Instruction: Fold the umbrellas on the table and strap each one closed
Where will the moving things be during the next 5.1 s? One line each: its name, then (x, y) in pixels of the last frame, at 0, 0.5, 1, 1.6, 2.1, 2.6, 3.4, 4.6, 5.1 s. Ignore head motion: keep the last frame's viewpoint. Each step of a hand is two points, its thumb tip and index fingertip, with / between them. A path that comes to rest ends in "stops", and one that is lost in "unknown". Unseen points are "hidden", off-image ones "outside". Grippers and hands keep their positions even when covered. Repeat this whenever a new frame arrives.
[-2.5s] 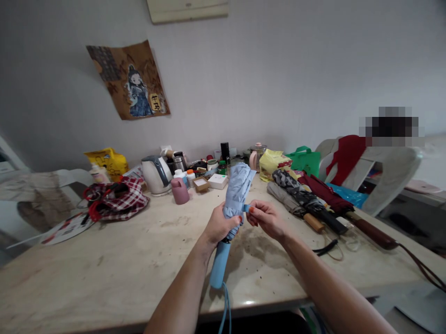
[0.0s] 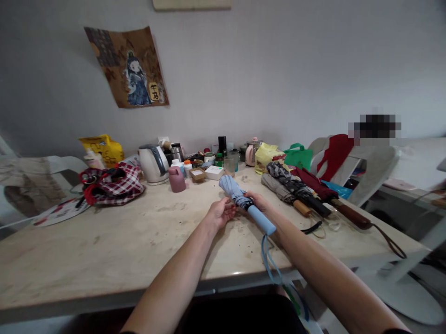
light blue umbrella: (241, 199) (234, 195) (233, 196) (235, 194) (240, 192) (240, 194) hidden (269, 195) (269, 195)
black and gray camouflage umbrella: (294, 186) (294, 186) (294, 186) (294, 186) (294, 186) (294, 186) (294, 186) (272, 156) (223, 176)
right hand: (243, 196)/(241, 195) (244, 197)/(238, 191) (234, 210)/(233, 196) (234, 209)/(232, 200) (238, 205)/(237, 202) (236, 204)/(235, 200) unknown

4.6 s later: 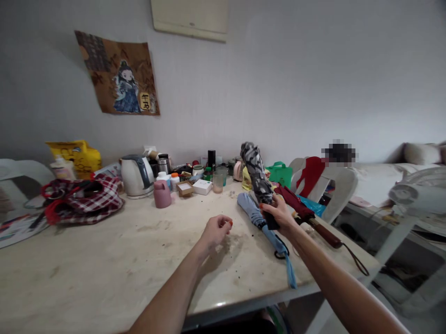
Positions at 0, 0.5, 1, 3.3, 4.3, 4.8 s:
light blue umbrella: (256, 218) (256, 218) (256, 218) (249, 210) (223, 246) (244, 192)
black and gray camouflage umbrella: (259, 181) (212, 198) (216, 201) outside stops
left hand: (233, 224)/(232, 223) (214, 203)/(209, 210) (211, 207)/(208, 216) (125, 257)/(122, 253) (223, 241)/(221, 236) (117, 280)/(155, 245)
right hand: (260, 207)/(263, 203) (223, 229)/(223, 218) (227, 230)/(228, 220) (261, 241)/(258, 225) outside (255, 220)/(263, 226)

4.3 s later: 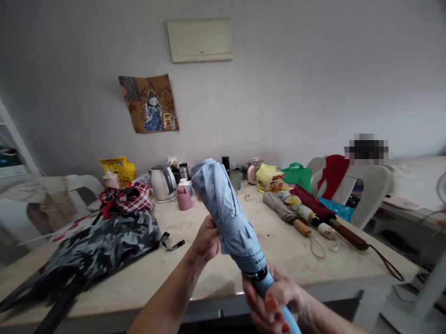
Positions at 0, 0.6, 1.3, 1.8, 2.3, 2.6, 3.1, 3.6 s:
light blue umbrella: (236, 232) (255, 192) (178, 198) (154, 212) (116, 236) stops
gray umbrella with wooden handle: (282, 209) (282, 209) (282, 209) (282, 208) (269, 200) (230, 209) (237, 214) (264, 190)
left hand: (234, 226)/(233, 224) (167, 236)/(186, 222) (225, 225)/(225, 228) unknown
right hand: (270, 313)/(252, 304) (266, 216)/(274, 221) (210, 281)/(208, 255) (297, 227)/(298, 220) (284, 222)/(284, 224) (267, 249)/(257, 250) (263, 260)/(259, 265) (256, 223)/(268, 226)

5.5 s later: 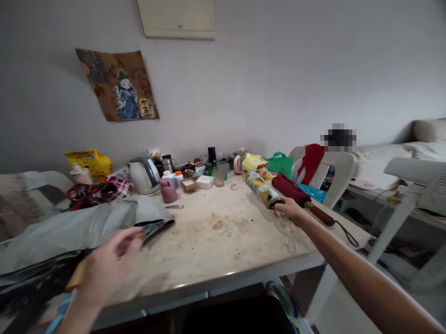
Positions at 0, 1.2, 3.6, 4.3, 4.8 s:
yellow and blue patterned umbrella: (263, 189) (206, 205) hidden (109, 222) (109, 222)
maroon umbrella with brown handle: (291, 190) (291, 190) (290, 192) (235, 198) (202, 208)
left hand: (158, 240)/(156, 233) (210, 217)/(212, 222) unknown
right hand: (275, 208)/(271, 207) (241, 241)/(234, 235) (309, 214)/(313, 215) (265, 239)/(264, 237) (255, 246)/(245, 234)

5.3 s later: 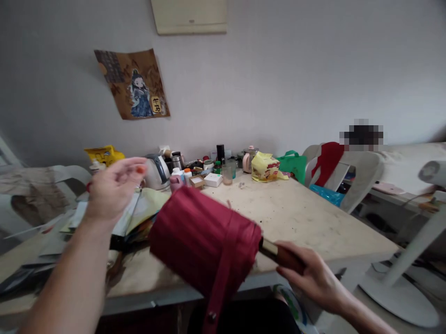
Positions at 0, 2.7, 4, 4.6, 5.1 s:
maroon umbrella with brown handle: (209, 241) (237, 215) (220, 224) (239, 225) (237, 234)
left hand: (153, 171)/(153, 164) (151, 235)/(161, 228) (227, 157)/(223, 158) (229, 234)/(232, 219) (187, 238)/(195, 229)
right hand: (276, 265)/(271, 252) (316, 208)/(311, 200) (315, 180)/(315, 177) (299, 224)/(294, 228) (309, 218)/(306, 206)

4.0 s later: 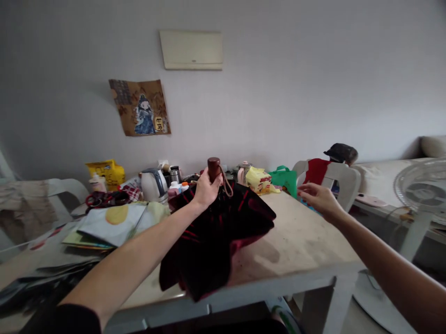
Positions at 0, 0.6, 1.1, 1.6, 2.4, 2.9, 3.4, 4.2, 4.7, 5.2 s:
maroon umbrella with brown handle: (216, 232) (233, 234) (232, 244) (226, 239) (226, 226) (224, 216) (223, 223) (227, 222) (234, 203) (225, 194)
left hand: (223, 172)/(219, 172) (224, 241)/(226, 227) (184, 248)/(192, 239) (170, 282)/(178, 275) (222, 199)/(220, 196) (223, 182)/(220, 177) unknown
right hand: (297, 192)/(297, 190) (288, 233)/(283, 237) (296, 227)/(293, 216) (300, 253)/(296, 245) (245, 217)/(242, 199) (244, 193)/(251, 175) (216, 194)/(218, 177) (225, 191)/(226, 190) (227, 219)/(220, 217) (231, 241)/(218, 232)

